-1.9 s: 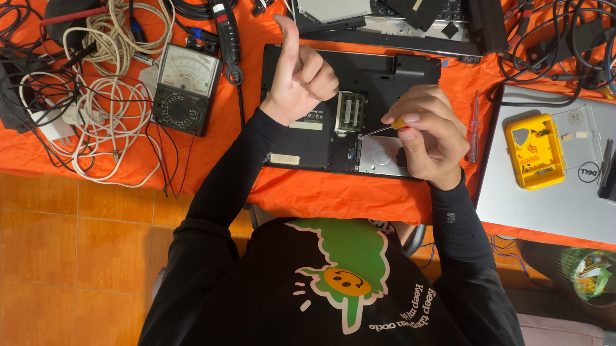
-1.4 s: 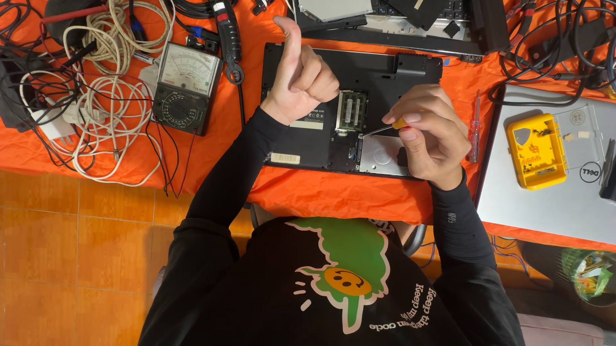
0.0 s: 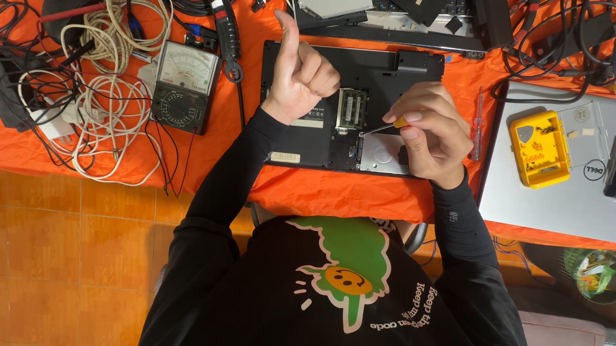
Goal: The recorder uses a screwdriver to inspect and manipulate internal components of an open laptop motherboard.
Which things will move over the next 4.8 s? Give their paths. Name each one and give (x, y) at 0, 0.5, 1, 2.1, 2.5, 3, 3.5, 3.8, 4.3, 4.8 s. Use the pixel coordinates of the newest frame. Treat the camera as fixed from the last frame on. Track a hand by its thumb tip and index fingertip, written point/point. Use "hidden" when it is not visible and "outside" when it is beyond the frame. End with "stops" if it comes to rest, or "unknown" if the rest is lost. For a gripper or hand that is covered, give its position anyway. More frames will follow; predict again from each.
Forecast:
yellow and red screwdriver: (398, 123) (399, 123) (400, 121) (398, 121) (397, 121) (397, 127) (397, 131) (396, 130) (398, 127) (393, 136)
left hand: (269, 20)/(291, 73) (303, 24)/(301, 74) (325, 50)/(308, 77) (287, 13)/(288, 64) (299, 20)/(293, 75) (307, 26)/(296, 85) (306, 29)/(294, 88) (304, 30)/(292, 89) (308, 25)/(302, 79) (301, 24)/(308, 74)
right hand: (400, 126)/(406, 113) (403, 125)/(409, 112) (405, 126)/(410, 111) (399, 123)/(407, 111) (399, 124)/(406, 112) (388, 139)/(406, 123) (378, 157)/(403, 132) (403, 132)/(405, 122) (400, 132)/(408, 114) (384, 148)/(405, 132)

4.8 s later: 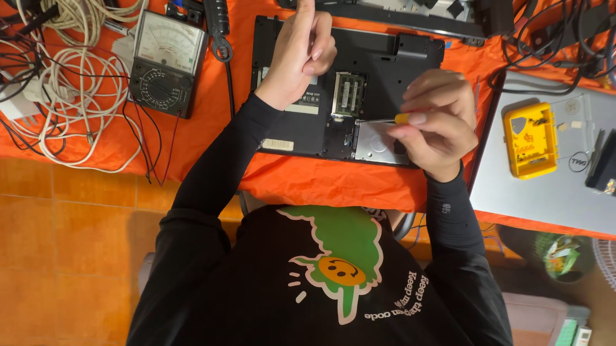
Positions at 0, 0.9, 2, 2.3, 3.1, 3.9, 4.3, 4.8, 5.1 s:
left hand: outside/(307, 53) outside/(302, 38) outside/(285, 47) outside/(278, 52) outside/(281, 51) outside/(277, 54) stops
right hand: (388, 132)/(411, 115) (395, 124)/(398, 110) (393, 120)/(399, 107) (395, 118)/(401, 105) (397, 114)/(401, 103) stops

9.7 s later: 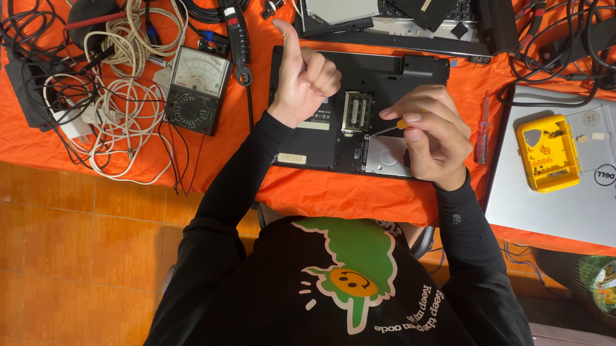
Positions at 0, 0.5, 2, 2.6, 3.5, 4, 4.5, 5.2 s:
left hand: (266, 29)/(295, 77) (268, 28)/(297, 80) (282, 25)/(314, 56) (292, 25)/(323, 46) (295, 27)/(326, 44) (297, 29)/(326, 45) (299, 30)/(328, 47) (290, 25)/(327, 61)
right hand: (404, 128)/(406, 114) (405, 127)/(405, 114) (399, 130)/(400, 119) (397, 131)/(400, 120) (397, 130)/(399, 120) (397, 132)/(399, 121) (385, 140)/(403, 123) (400, 136)/(408, 115)

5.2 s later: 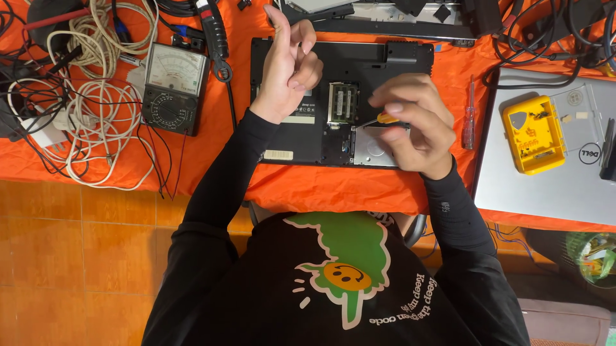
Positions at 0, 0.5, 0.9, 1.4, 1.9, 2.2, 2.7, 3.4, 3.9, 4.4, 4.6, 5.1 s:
yellow and red screwdriver: (382, 118) (382, 117) (378, 113) (376, 117) (378, 118) (376, 116) (389, 119) (392, 126) (387, 129) (384, 128) (383, 132) (378, 130)
left hand: (261, 17)/(303, 53) (274, 17)/(306, 55) (288, 22)/(308, 54) (284, 27)/(314, 50) (286, 27)/(316, 51) (286, 25)/(313, 51) (285, 13)/(315, 52) (281, 14)/(314, 56) (281, 14)/(314, 54) (296, 18)/(314, 47) (297, 19)/(315, 48) (290, 21)/(310, 49)
right hand: (380, 126)/(387, 104) (385, 118)/(387, 102) (387, 120)/(390, 100) (390, 121)/(402, 94) (384, 122)/(409, 97) (389, 121)/(398, 98) (386, 125)/(398, 110) (384, 137)/(392, 114) (385, 136)/(389, 113) (386, 129)/(384, 114) (373, 139)/(382, 125) (379, 135)/(379, 120)

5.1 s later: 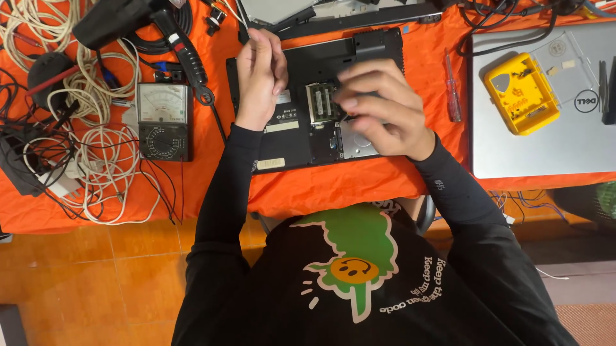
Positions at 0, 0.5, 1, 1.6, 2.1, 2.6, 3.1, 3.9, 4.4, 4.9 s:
left hand: (251, 32)/(277, 54) (250, 32)/(276, 53) (245, 33)/(276, 55) (230, 30)/(261, 81) (226, 33)/(260, 81) (227, 34)/(261, 82) (227, 32)/(262, 81) (217, 38)/(255, 81) (212, 39)/(251, 81) (210, 38)/(250, 78)

